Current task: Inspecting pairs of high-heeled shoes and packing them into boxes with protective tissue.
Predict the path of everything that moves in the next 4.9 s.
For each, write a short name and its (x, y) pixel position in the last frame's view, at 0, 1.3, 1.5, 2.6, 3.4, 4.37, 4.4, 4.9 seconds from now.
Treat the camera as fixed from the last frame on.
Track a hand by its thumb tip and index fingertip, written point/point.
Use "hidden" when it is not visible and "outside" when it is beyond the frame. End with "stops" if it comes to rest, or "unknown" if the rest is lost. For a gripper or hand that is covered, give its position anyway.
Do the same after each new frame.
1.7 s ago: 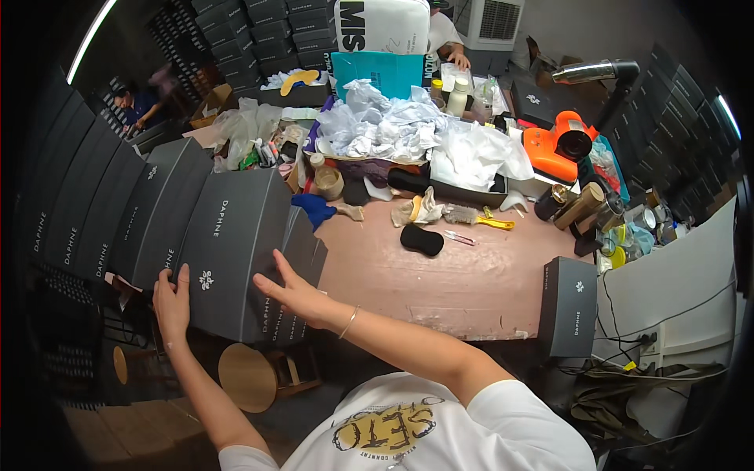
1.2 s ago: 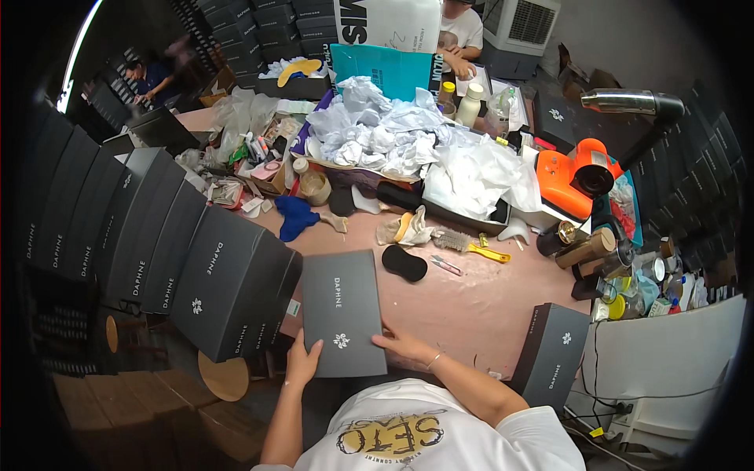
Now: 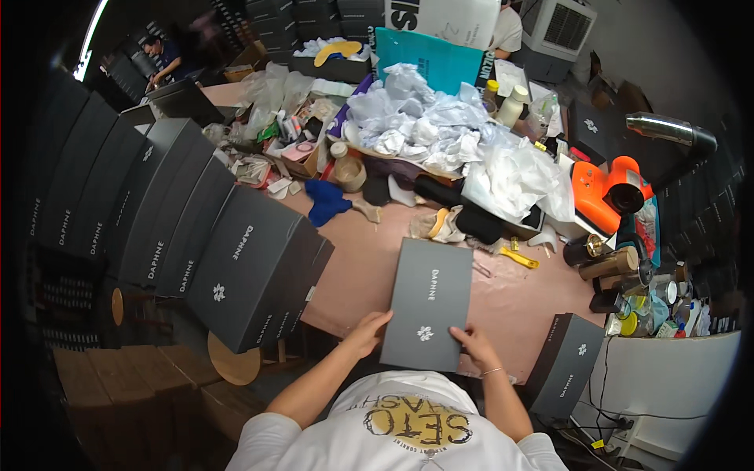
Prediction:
dark grey DAPHNE shoebox lid: (428, 304) (325, 311) stops
white ribbed foam sheet: hidden (373, 298) (366, 298) (365, 292) (365, 292) (481, 307) (489, 309) (486, 312)
white tissue shoe bag: hidden (429, 284) (429, 284) (427, 295) (515, 310) (514, 331) stops
small white product tag: hidden (419, 320) (411, 316) (387, 322) (407, 327) hidden hidden hidden
left hand: (392, 311)/(398, 315) (358, 296)/(357, 292) (396, 307)/(399, 295) (390, 306)/(396, 300) (414, 329)/(416, 312) (404, 312)/(395, 293) (402, 315)/(392, 296) (410, 304)/(411, 289)
right hand: (453, 328)/(456, 329) (430, 333)/(434, 314) (415, 326)/(416, 309) (426, 343)/(428, 340) (510, 348)/(516, 343) (452, 317)/(468, 295) (456, 319)/(475, 298) (474, 326)/(482, 315)

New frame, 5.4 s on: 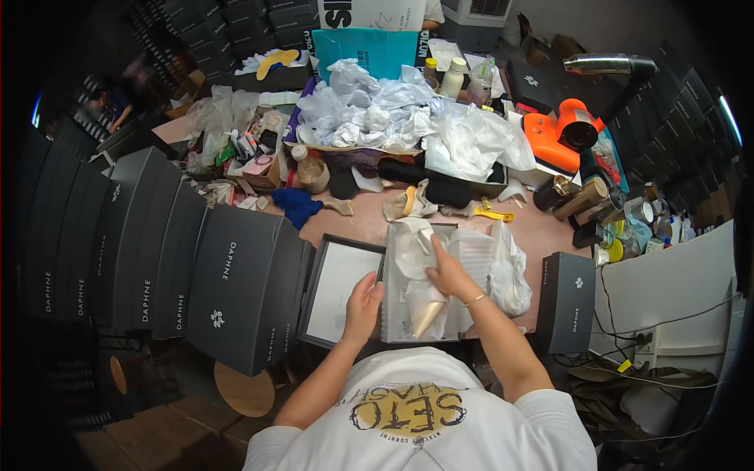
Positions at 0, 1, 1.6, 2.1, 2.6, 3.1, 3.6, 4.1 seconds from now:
cream satin high-heeled shoe: (424, 288) (440, 289) (410, 324) (383, 339) (391, 311) (407, 322) (409, 319) (393, 317)
white tissue shoe bag: (415, 253) (350, 253) (342, 282) (341, 278) (347, 269) stops
crumpled white tissue wad: hidden hidden hidden (424, 314) (408, 308) (394, 302) (395, 297) (381, 299)
left hand: (382, 285)/(378, 272) (251, 211)/(261, 213) (394, 302)/(391, 289) (344, 276)/(350, 248) (391, 320)/(399, 303) (381, 307)/(400, 307) (373, 308)/(391, 303) (361, 308)/(375, 302)
right hand: (431, 266)/(434, 236) (447, 300)/(453, 271) (441, 312)/(435, 278) (432, 327)/(423, 293) (393, 302)/(391, 285) (402, 314)/(401, 293) (387, 315)/(398, 278) (375, 312)/(386, 297)

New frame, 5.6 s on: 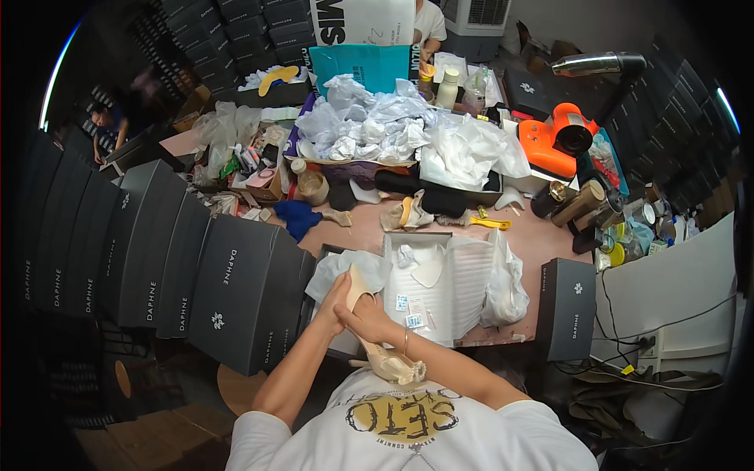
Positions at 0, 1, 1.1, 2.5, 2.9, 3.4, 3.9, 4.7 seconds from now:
cream satin high-heeled shoe: (371, 330) (368, 317) (369, 318) (379, 317) (375, 329) (368, 324) (370, 321) (356, 293)
white toe-shaped shoe insert: (428, 272) (428, 272) (404, 279) (387, 299) (380, 305) (370, 312) (371, 305) hidden
crumpled white tissue wad: (406, 256) (406, 256) (406, 256) (406, 256) (406, 256) (406, 256) (394, 309) (346, 273)
left hand: (345, 273)/(360, 273) (350, 284)/(366, 274) (348, 286)/(367, 276) (362, 305)/(387, 307) (358, 317)/(369, 317) (359, 319)/(373, 321) (358, 314)/(376, 315) (332, 275)/(319, 260)
right hand: (336, 310)/(345, 303) (397, 300)/(402, 290) (408, 288)/(416, 277) (389, 308)/(383, 289) (373, 324)/(358, 288) (398, 295)/(384, 266) (399, 310)/(396, 299) (490, 324)/(504, 291)

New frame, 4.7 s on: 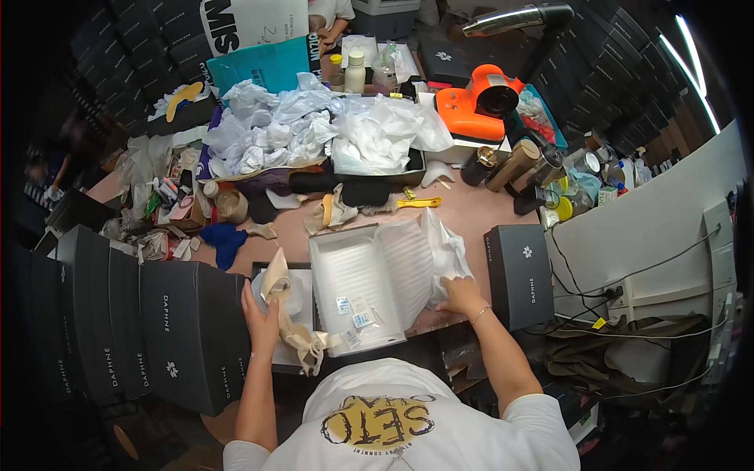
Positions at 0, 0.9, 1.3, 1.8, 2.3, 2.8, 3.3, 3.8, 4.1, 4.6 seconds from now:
cream satin high-heeled shoe: (286, 312) (265, 297) stops
cream satin high-heeled shoe: hidden hidden (322, 300) (386, 242) (341, 344) (319, 329) (327, 332) (316, 326) (318, 326) (317, 336)
white tissue shoe bag: (447, 259) (354, 297) (300, 338) (314, 285) (337, 290) stops
crumpled white tissue wad: hidden hidden hidden (399, 251) (355, 311) (314, 316) (320, 262) stops
white toe-shaped shoe insert: hidden hidden hidden hidden hidden (310, 317) (314, 316) (347, 282) stops
left hand: (265, 294)/(249, 282) (326, 326)/(323, 312) (273, 329)/(272, 311) (299, 338)/(298, 328) (333, 294)/(357, 298) (289, 322)/(317, 312) (297, 322)/(329, 314) (287, 325)/(319, 314) (276, 315)/(307, 301) (282, 294)/(291, 286)
right hand: (440, 306)/(448, 270) (363, 298)/(365, 262) (329, 329)/(312, 299) (395, 254)/(400, 249) (369, 325)/(357, 294) (329, 323)/(319, 298) (330, 327)/(316, 318) (323, 341)/(319, 327) (285, 316)/(302, 318) (292, 347)/(294, 324)

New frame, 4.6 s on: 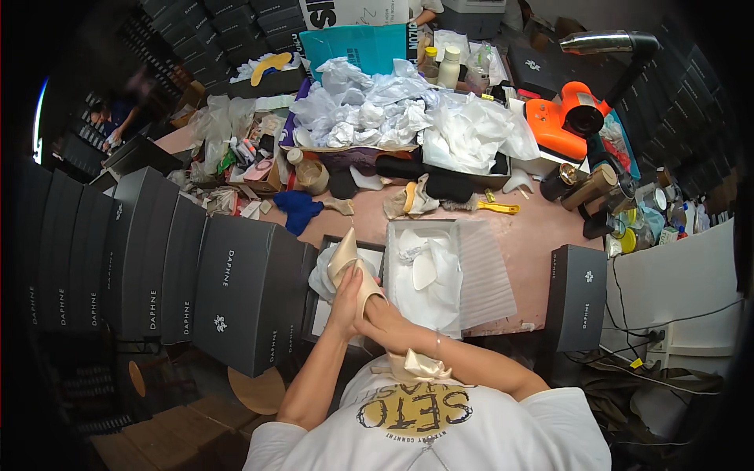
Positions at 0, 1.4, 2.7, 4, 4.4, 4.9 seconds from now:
cream satin high-heeled shoe: (343, 257) (343, 257) (343, 257) (343, 257) (343, 257) (345, 283)
cream satin high-heeled shoe: (379, 318) (383, 307) (378, 304) (394, 317) (416, 299) (410, 283)
crumpled white tissue wad: (410, 245) (410, 245) (378, 289) (378, 304) (405, 281) (404, 268)
white toe-shaped shoe insert: (423, 271) (414, 264) (368, 294) hidden hidden hidden
left hand: (355, 269)/(365, 264) (354, 294)/(383, 288) (349, 295)/(382, 293) (375, 301)/(402, 302) (410, 294)/(431, 305) (343, 300)/(334, 292)
right hand: (354, 324)/(359, 301) (429, 258)/(425, 246) (398, 293)/(391, 281) (388, 321)/(391, 301) (408, 280)/(416, 252) (435, 288)/(427, 269)

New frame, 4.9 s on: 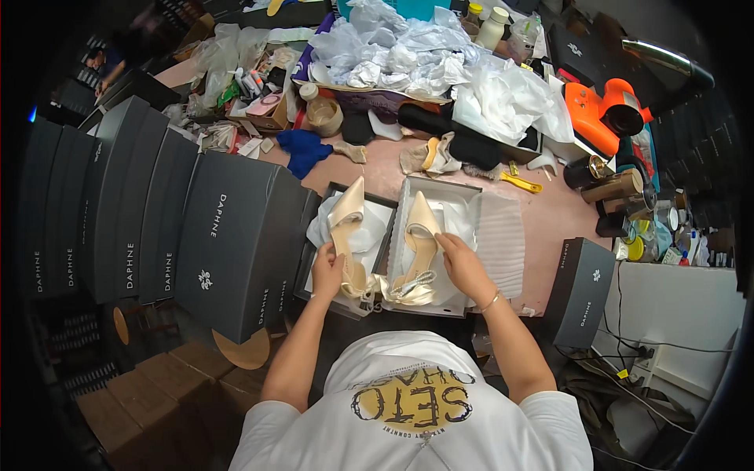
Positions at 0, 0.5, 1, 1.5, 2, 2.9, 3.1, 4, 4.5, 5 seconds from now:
cream satin high-heeled shoe: (348, 238) (353, 242) (353, 242) (356, 237) (379, 265) (355, 245) (357, 248) (388, 259) (400, 249) (425, 273)
cream satin high-heeled shoe: (419, 247) (421, 245) (420, 246) (424, 245) (441, 263) (423, 245) (439, 241) (447, 263) (457, 254) (514, 263)
left hand: (342, 256)/(333, 245) (370, 304)/(366, 267) (327, 265)/(332, 265) (360, 261)/(367, 258) (365, 292)/(375, 266) (350, 273)/(362, 259) (363, 268)/(364, 248) (391, 292)/(401, 284) (399, 283)/(406, 278) (415, 250)/(439, 254)
right hand: (445, 257)/(440, 236) (437, 278)/(425, 262) (441, 273)/(431, 256) (427, 269)/(425, 261) (439, 298)/(434, 273) (432, 265)/(423, 256) (451, 256)/(442, 241) (437, 296)/(431, 290) (441, 294)/(432, 289) (514, 242)/(515, 244)

